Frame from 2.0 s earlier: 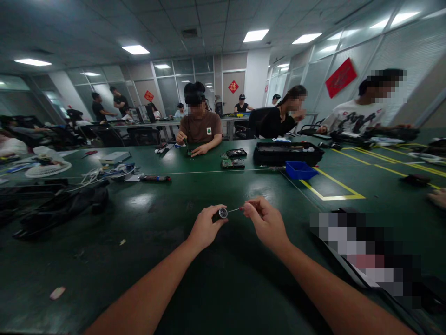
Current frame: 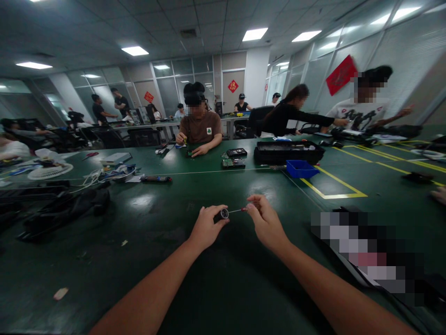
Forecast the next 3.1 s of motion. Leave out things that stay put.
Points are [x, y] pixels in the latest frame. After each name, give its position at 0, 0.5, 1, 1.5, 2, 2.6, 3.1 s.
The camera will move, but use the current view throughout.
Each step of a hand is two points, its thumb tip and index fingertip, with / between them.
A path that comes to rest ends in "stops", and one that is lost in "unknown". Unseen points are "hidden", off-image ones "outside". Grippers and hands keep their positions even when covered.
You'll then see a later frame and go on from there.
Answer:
black cylinder with silver rim: [221, 215] [222, 215] [221, 214] [221, 215] [220, 214] [213, 207] [219, 213]
left hand: [226, 219]/[228, 208] [225, 219]/[229, 207] [225, 219]/[228, 207] [225, 220]/[228, 208] [223, 219]/[226, 207] [223, 207]/[219, 207] [224, 215]/[225, 216]
right hand: [248, 203]/[245, 202] [255, 197]/[251, 202] [246, 203]/[243, 204] [249, 203]/[245, 204] stops

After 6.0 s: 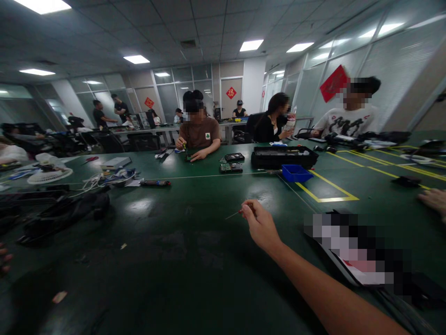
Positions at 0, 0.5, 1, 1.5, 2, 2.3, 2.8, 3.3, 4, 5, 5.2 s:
black cylinder with silver rim: hidden hidden hidden [180, 205] [214, 215] [214, 216] [216, 217] stops
right hand: [244, 205]/[240, 208] [244, 206]/[240, 208] [244, 206]/[241, 209] [241, 208]/[239, 208] [246, 205]/[244, 207] [242, 208]/[239, 206] [242, 208]/[239, 207] [240, 207]/[240, 211] [238, 211]/[235, 217] [247, 199]/[246, 207] [249, 199]/[247, 204]

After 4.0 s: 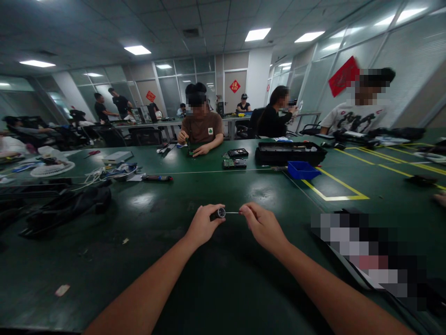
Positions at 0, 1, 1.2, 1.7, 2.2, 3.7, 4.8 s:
black cylinder with silver rim: [218, 214] [223, 214] [222, 215] [220, 215] [219, 213] [184, 200] hidden
left hand: [223, 219]/[226, 206] [226, 220]/[230, 209] [225, 220]/[229, 208] [225, 220]/[228, 208] [224, 218]/[225, 206] [188, 188]/[187, 192] unknown
right hand: [242, 208]/[239, 214] [253, 196]/[251, 204] [255, 196]/[252, 201] [249, 204]/[246, 206] [249, 204]/[247, 206] [249, 203]/[245, 204] [246, 204]/[243, 207]

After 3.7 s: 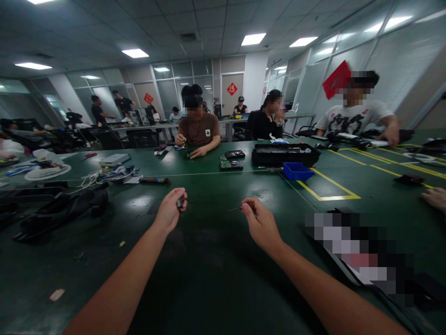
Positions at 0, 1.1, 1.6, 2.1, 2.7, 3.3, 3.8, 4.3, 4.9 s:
black cylinder with silver rim: hidden hidden hidden [50, 220] [214, 206] [221, 215] stops

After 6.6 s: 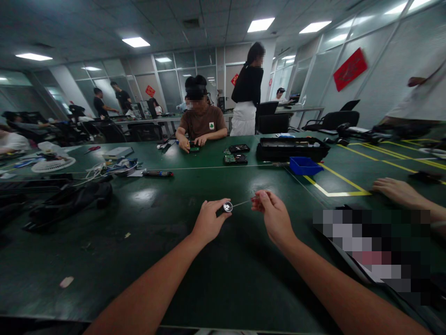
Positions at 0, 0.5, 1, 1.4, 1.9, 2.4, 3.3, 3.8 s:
right hand: [260, 191]/[255, 194] [253, 196]/[249, 198] [249, 199]/[246, 204] [250, 197]/[247, 198] [258, 191]/[255, 195] [254, 197]/[250, 198] stops

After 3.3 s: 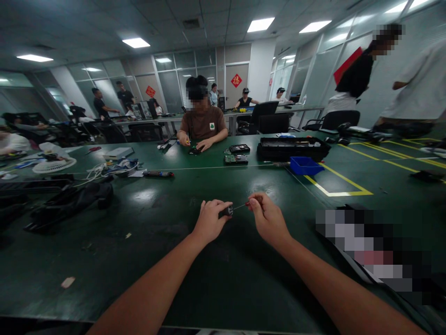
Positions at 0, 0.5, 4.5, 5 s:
black cylinder with silver rim: hidden hidden [111, 208] [222, 201]
left hand: [228, 215]/[233, 204] [227, 215]/[231, 202] [114, 204]/[116, 194] [227, 209]/[226, 194]

